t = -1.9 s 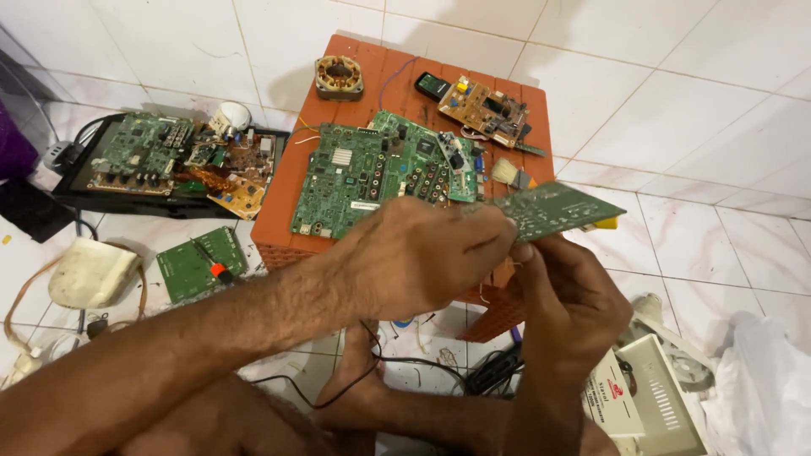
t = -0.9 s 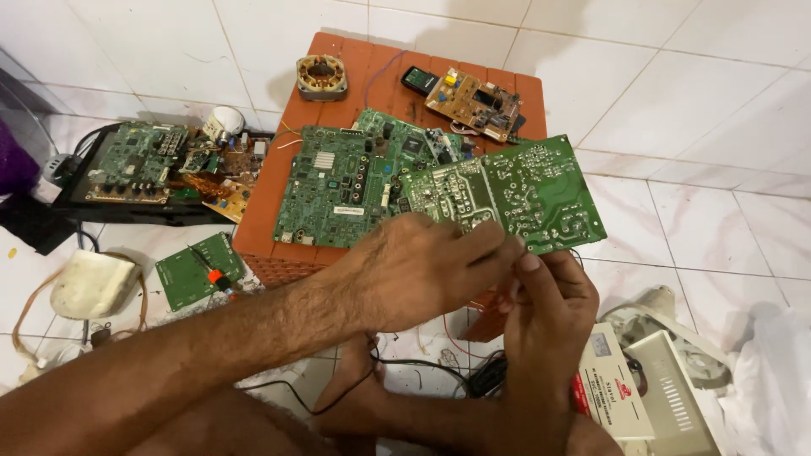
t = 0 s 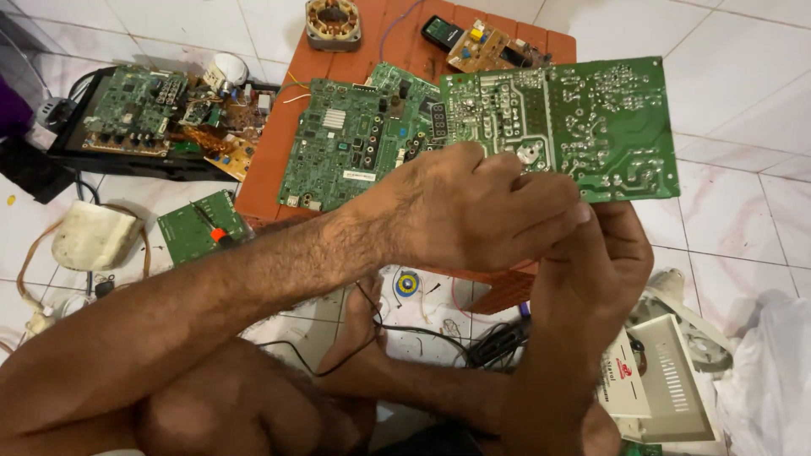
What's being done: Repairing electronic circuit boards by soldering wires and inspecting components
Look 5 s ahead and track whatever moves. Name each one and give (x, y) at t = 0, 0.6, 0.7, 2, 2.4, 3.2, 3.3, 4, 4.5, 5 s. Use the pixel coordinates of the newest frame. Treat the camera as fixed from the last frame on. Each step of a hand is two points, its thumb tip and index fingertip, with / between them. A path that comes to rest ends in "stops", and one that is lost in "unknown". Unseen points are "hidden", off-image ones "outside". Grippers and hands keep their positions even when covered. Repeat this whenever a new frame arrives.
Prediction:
green circuit board with attached wires: (558, 133) (676, 213) (688, 224) (473, 203) (476, 199) stops
orange and black soldering iron: (218, 233) (218, 233) (218, 233) (218, 233) (218, 233) (218, 233) (218, 233) (219, 231) (207, 244) (452, 217)
left hand: (554, 192)/(556, 201) (612, 298)/(636, 280) (615, 307)/(647, 282) (426, 228)/(446, 227) (443, 234)/(451, 224) (156, 131)/(155, 132) (167, 162)/(166, 172) (124, 117)/(144, 122) (137, 133)/(193, 109) outside
right hand: (577, 209)/(576, 236) (663, 297)/(661, 296) (678, 310)/(668, 323) (479, 288)/(489, 257) (497, 310)/(510, 281) (313, 403)/(307, 396) (295, 382)/(288, 375) (231, 274)/(248, 254) (218, 266)/(225, 280) (408, 302)/(405, 281)

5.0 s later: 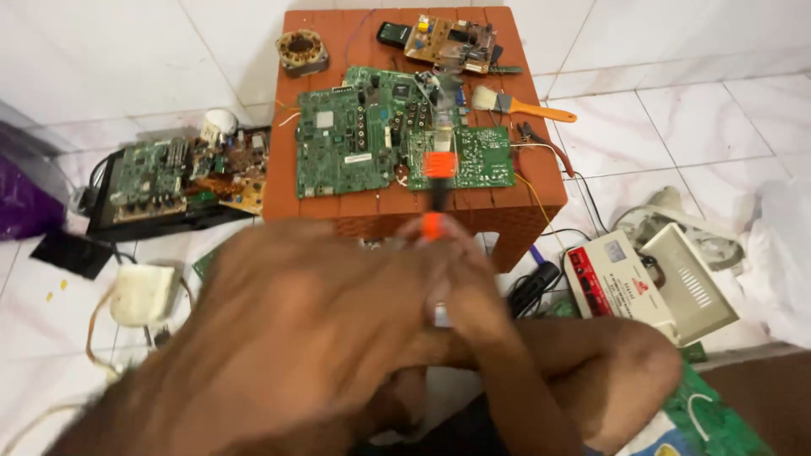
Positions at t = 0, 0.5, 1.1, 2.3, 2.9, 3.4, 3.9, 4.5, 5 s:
orange and black soldering iron: (440, 166) (599, 130) (497, 180) (594, 140) (544, 169) (589, 156) (582, 138) (574, 140) (577, 143)
thin silver solder wire: hidden hidden (478, 219) (522, 208) (444, 164) (441, 194) (439, 191) (431, 205) (423, 169)
left hand: (458, 335)/(438, 273) (462, 216)/(452, 226) (478, 216)/(462, 237) (493, 233)/(499, 213) (466, 163)/(465, 170) (459, 179)/(457, 183) (460, 176)/(455, 185) (457, 166)/(455, 161) (451, 136)/(456, 124)
right hand: (423, 242)/(416, 229) (543, 195)/(526, 191) (484, 216)/(486, 229) (567, 190)/(560, 200) (530, 216)/(530, 233) (571, 198)/(568, 222) (572, 181)/(563, 203) (570, 183)/(557, 205) (567, 186)/(552, 199)

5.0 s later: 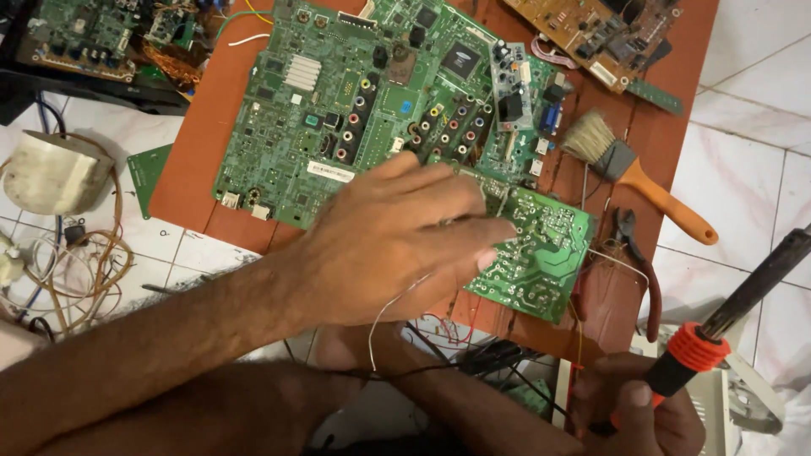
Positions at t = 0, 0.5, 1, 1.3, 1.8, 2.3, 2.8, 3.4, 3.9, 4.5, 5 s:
orange and black soldering iron: (698, 348) (696, 347) (689, 352) (730, 422) (687, 432) (624, 391) (583, 345) (563, 349) (563, 351) (554, 351) (551, 350)
thin silver solder wire: (408, 289) (399, 323) (396, 324) (416, 297) outside (518, 428) (452, 315) (459, 277) (467, 279) stops
left hand: (487, 247)/(507, 229) (475, 305)/(485, 283) (473, 311)/(481, 293) (482, 287)/(441, 292) outside outside/(490, 455) (476, 334)/(475, 334) (460, 287)/(447, 281) (463, 293)/(449, 285) (458, 288)/(441, 280) (462, 286)/(439, 280)
right hand: (631, 383)/(597, 363) (636, 383)/(599, 368) (636, 394)/(600, 367) (658, 441)/(620, 382) (582, 452)/(583, 429) (550, 427)/(549, 423) (546, 398)/(532, 375) (573, 414)/(586, 387) (572, 410)/(594, 374) (570, 408)/(589, 373) (570, 405)/(586, 373)

